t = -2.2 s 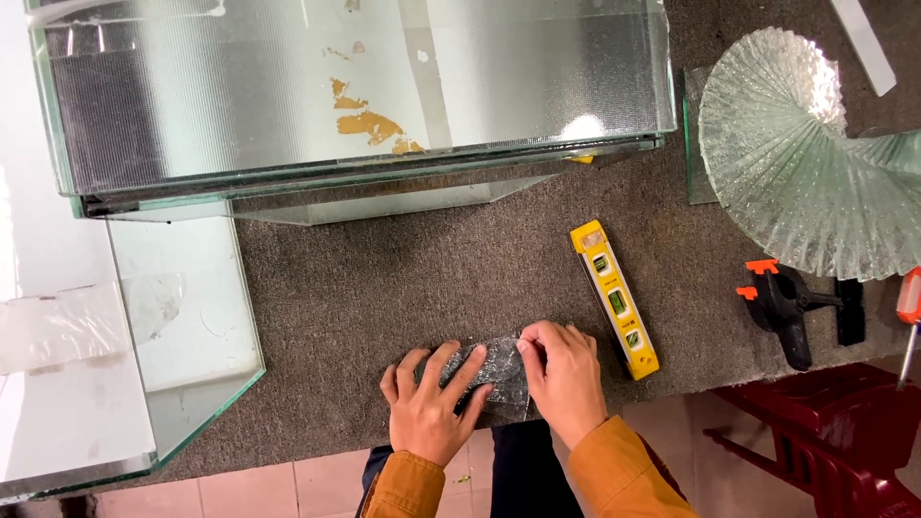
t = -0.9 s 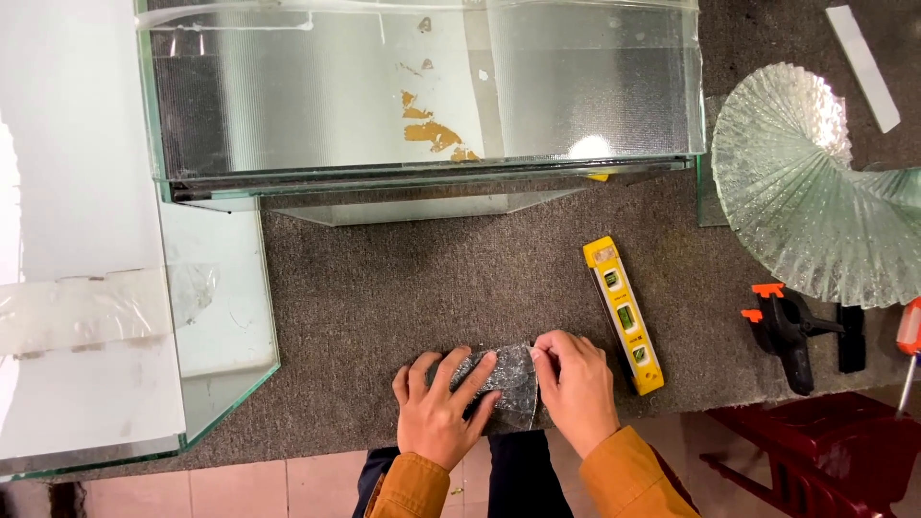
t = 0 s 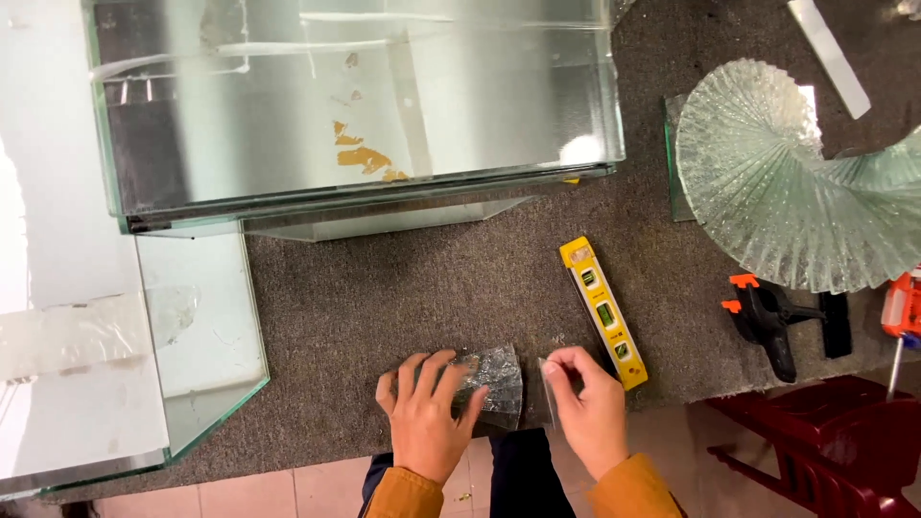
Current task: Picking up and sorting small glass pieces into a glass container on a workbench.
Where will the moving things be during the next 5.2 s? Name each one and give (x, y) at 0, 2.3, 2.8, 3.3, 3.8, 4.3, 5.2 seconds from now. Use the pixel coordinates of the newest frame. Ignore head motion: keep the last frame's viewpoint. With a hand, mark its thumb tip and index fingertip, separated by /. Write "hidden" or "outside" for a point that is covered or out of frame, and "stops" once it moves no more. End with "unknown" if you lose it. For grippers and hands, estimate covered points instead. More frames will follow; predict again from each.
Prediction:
fanned stack of textured glass strips: (482, 384) hidden (358, 95) (453, 50) (442, 36) outside outside
thin metal blade: (548, 391) hidden hidden (698, 117) outside outside outside

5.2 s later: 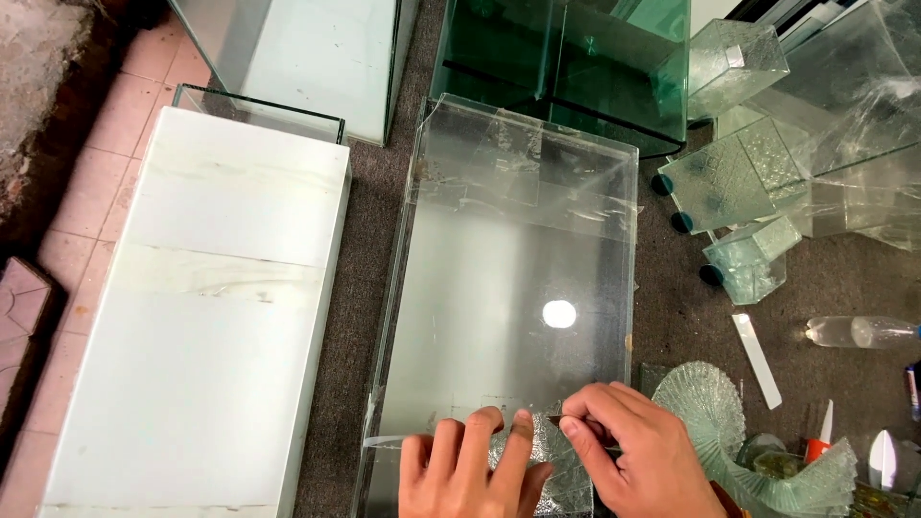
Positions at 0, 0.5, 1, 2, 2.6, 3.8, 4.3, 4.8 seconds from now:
right hand: (567, 417)/(572, 432) (567, 416)/(573, 434) (568, 419)/(573, 437) (570, 416)/(579, 435) (572, 414)/(579, 433) (581, 421)/(588, 440) stops

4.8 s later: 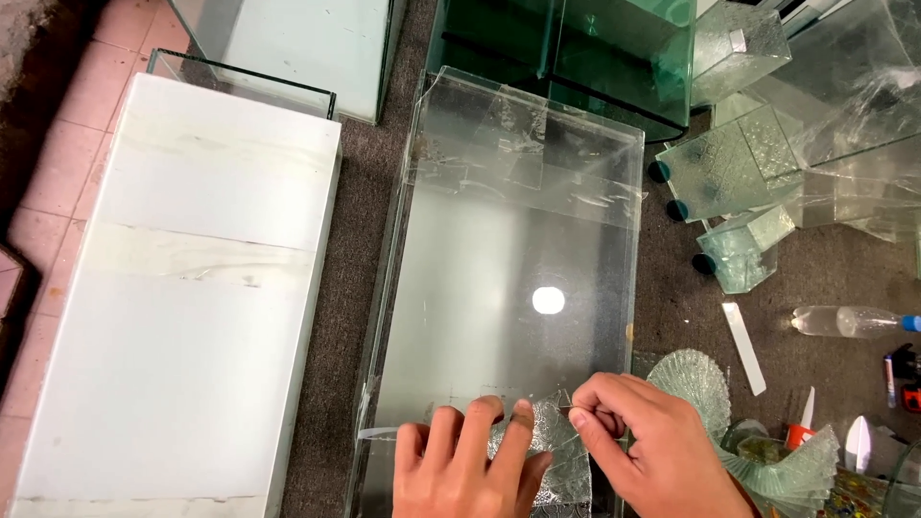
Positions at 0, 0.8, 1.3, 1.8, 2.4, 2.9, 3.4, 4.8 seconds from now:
fanned stack of textured glass strips: (543, 456) (545, 456) (543, 454) (541, 482) outside outside outside outside
thin metal blade: (568, 409) (565, 412) (681, 451) hidden hidden hidden hidden hidden
left hand: (550, 438)/(521, 408) (552, 442)/(521, 408) (546, 442)/(514, 405) (534, 482)/(500, 468) outside outside outside outside
right hand: (577, 414)/(589, 435) (571, 412)/(586, 433) (680, 419)/(666, 423) (572, 497)/(574, 463) outside outside outside outside

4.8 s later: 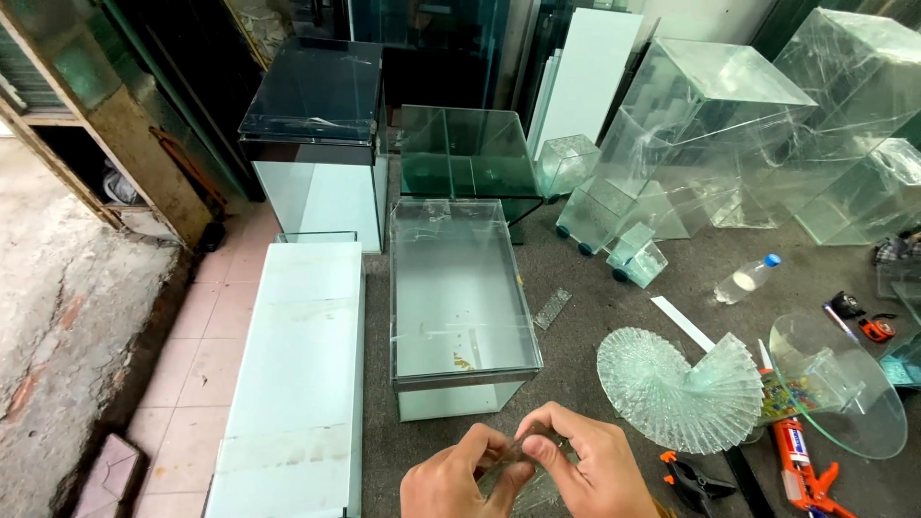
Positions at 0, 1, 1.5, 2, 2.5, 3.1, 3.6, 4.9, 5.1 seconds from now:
fanned stack of textured glass strips: (521, 478) (554, 463) (551, 472) (553, 471) (546, 471) (557, 478) (566, 470) (558, 465) (555, 468)
left hand: (528, 464)/(501, 460) (535, 429)/(520, 440) (523, 440)/(526, 442) (524, 435)/(537, 432) (521, 405)/(517, 427) (561, 428)/(557, 439) (568, 432)/(572, 430) (555, 427)/(555, 426) (559, 417)/(547, 434)
right hand: (530, 433)/(524, 446) (558, 448)/(565, 446) (563, 456)/(564, 461) (563, 453)/(564, 459) (557, 461)/(556, 462) (573, 465)/(570, 463) (575, 466)/(576, 457) (563, 465)/(570, 448) (560, 466)/(568, 448)

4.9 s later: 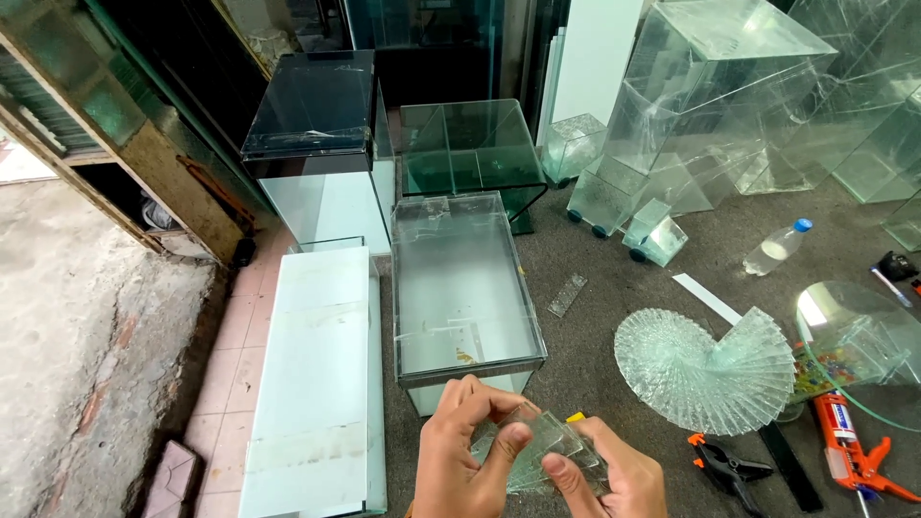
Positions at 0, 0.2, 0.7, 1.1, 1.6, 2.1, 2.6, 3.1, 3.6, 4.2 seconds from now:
fanned stack of textured glass strips: (541, 455) (539, 458) (547, 465) (558, 470) (553, 477) (557, 483) (558, 475) (549, 472) (555, 463) (564, 468)
left hand: (528, 418)/(531, 417) (530, 408)/(525, 425) (529, 422)/(524, 428) (537, 445)/(549, 422) (531, 413)/(533, 434) (543, 431)/(536, 434) (531, 434)/(545, 435) (544, 418)/(526, 443) (538, 434)/(545, 423) (545, 416)/(543, 439)
right hand: (550, 454)/(561, 437) (549, 455)/(561, 437) (558, 461)/(569, 437) (577, 452)/(576, 450) (570, 463)/(569, 442) (574, 467)/(574, 450) (577, 462)/(581, 449) (560, 464)/(566, 456) (573, 457)/(580, 448) (568, 461)/(574, 462)

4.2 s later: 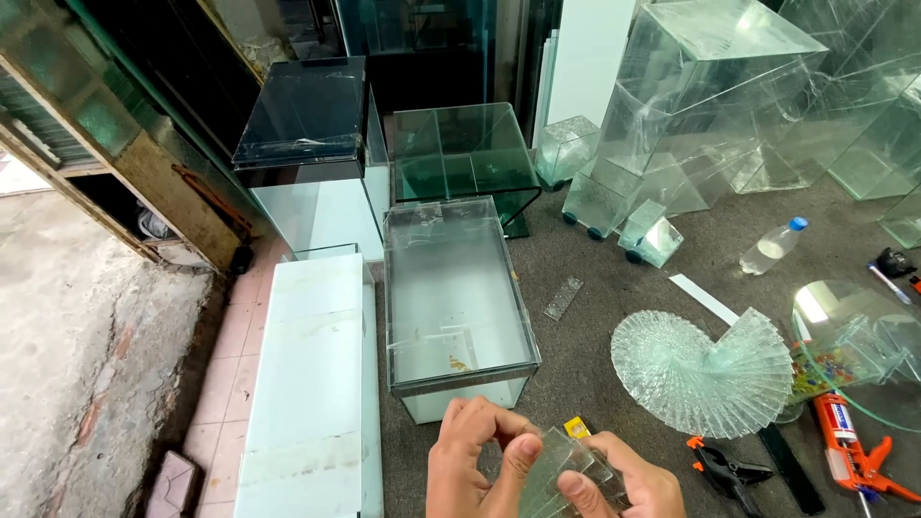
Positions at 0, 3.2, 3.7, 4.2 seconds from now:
fanned stack of textured glass strips: (558, 478) hidden (467, 485) (449, 447)

